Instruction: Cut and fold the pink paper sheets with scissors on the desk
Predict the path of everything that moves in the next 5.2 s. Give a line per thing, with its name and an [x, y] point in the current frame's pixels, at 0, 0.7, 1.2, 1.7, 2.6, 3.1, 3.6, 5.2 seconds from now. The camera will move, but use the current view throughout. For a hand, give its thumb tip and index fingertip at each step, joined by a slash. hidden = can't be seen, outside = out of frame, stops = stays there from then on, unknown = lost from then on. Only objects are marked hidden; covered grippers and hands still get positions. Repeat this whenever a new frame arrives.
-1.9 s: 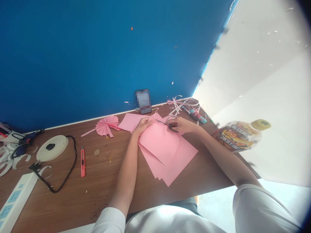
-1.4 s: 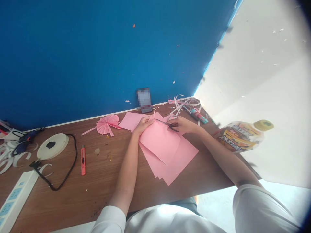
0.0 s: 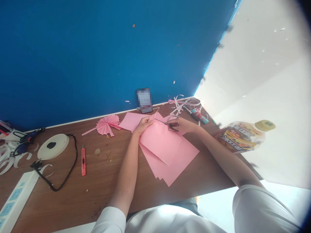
left hand: [155, 122]/[153, 123] [155, 122]/[155, 121] [155, 121]/[155, 121] [155, 121]/[154, 121] [154, 121]/[154, 121] [154, 121]/[155, 121] [154, 121]/[154, 121] [148, 119]/[150, 119]
right hand: [171, 128]/[165, 126] [169, 129]/[166, 128] [171, 128]/[167, 127] [171, 127]/[167, 127] [169, 129]/[165, 127] [169, 128]/[166, 126] [169, 129]/[166, 128] [168, 124]/[165, 119]

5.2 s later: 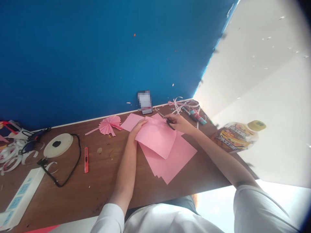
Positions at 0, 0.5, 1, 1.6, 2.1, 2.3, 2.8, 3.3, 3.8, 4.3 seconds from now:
black-handled scissors: [167, 120] [163, 125] [165, 123] [165, 123] [166, 125] [166, 125] [165, 126] stops
pink paper sheet: [156, 137] [148, 132] [139, 128] [150, 142] [154, 141] stops
right hand: [167, 124]/[164, 120] [160, 126]/[157, 122] [163, 121]/[161, 121] [162, 123]/[161, 121] [163, 127]/[160, 124] [163, 128]/[160, 124] stops

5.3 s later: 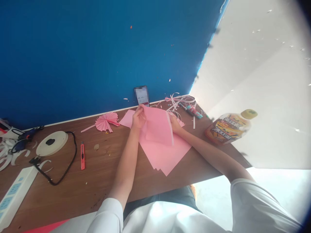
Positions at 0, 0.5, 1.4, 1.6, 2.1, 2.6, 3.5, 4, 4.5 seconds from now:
pink paper sheet: [157, 127] [152, 132] [149, 134] [150, 134] [150, 136] [148, 137] [146, 128] [144, 136] hidden
left hand: [143, 110]/[143, 110] [137, 114]/[136, 117] [143, 117]/[144, 118] [151, 119]/[150, 120] [152, 124]/[150, 124] [147, 127]/[147, 124] [128, 110]/[134, 110] [149, 115]/[146, 118] unknown

